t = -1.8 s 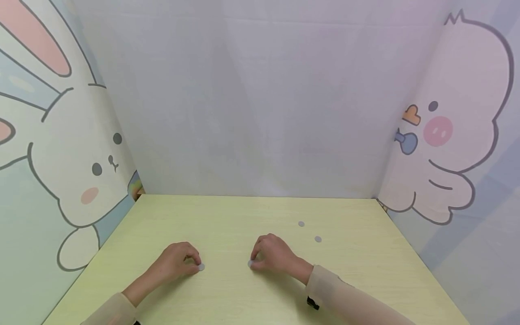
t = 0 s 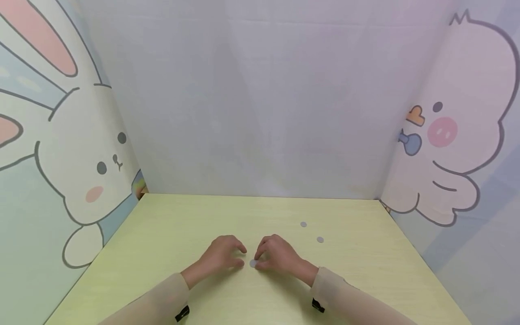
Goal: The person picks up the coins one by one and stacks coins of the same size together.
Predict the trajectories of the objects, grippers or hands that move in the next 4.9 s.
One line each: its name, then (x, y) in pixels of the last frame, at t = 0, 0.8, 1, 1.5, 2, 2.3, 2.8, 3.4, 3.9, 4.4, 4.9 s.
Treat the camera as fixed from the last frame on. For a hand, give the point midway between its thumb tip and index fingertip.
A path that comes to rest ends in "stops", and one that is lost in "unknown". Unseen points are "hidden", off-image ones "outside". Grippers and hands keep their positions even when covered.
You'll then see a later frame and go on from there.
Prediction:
left hand: (243, 263) (249, 268) stops
right hand: (255, 268) (255, 268) (255, 267) (255, 268) (255, 267) (255, 267) (272, 249) (284, 238) (284, 240) (282, 244) (282, 245)

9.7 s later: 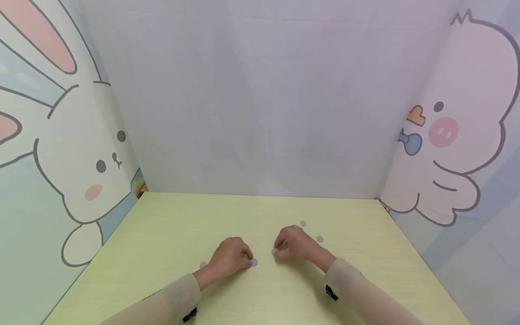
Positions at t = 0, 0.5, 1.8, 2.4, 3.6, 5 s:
silver coin: (275, 251) (270, 255) (258, 261) (255, 262) stops
right hand: (275, 255) (271, 259) (259, 266) stops

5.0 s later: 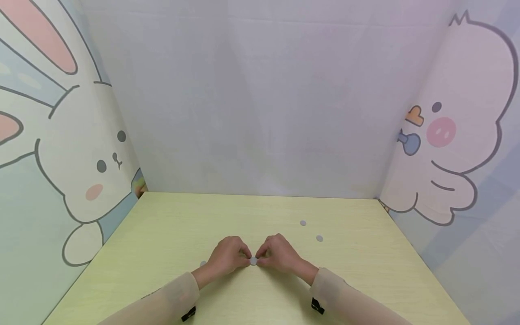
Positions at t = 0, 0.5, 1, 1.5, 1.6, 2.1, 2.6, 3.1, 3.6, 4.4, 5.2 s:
right hand: (256, 264) (256, 265) (256, 264) (256, 265) (256, 264) (256, 265) (258, 264) (273, 254) (293, 235) (306, 225) (305, 225)

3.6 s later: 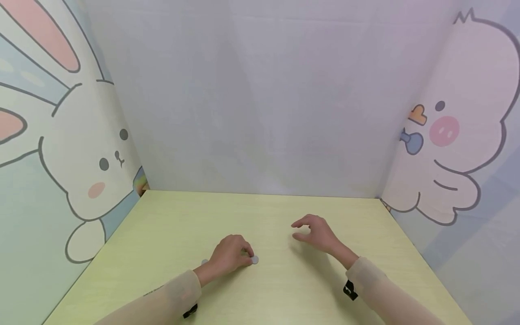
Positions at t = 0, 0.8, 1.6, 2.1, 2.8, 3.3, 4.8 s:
small silver coin: (304, 222) (304, 222) (304, 222) (304, 221) (304, 224) (303, 227) (299, 245)
right hand: (294, 234) (308, 224) (307, 224) (306, 224) (305, 227) (304, 230) (300, 249)

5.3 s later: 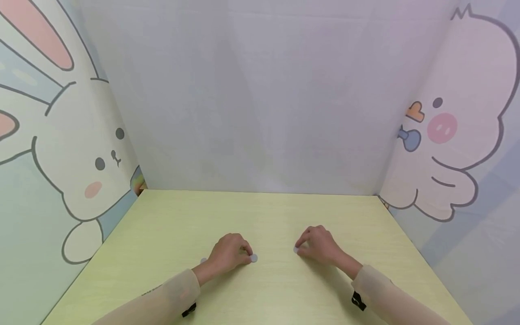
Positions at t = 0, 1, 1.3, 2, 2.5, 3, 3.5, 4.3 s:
left hand: (251, 263) (252, 263) (252, 263) (251, 263) (251, 263) (251, 263) (252, 261) (272, 258)

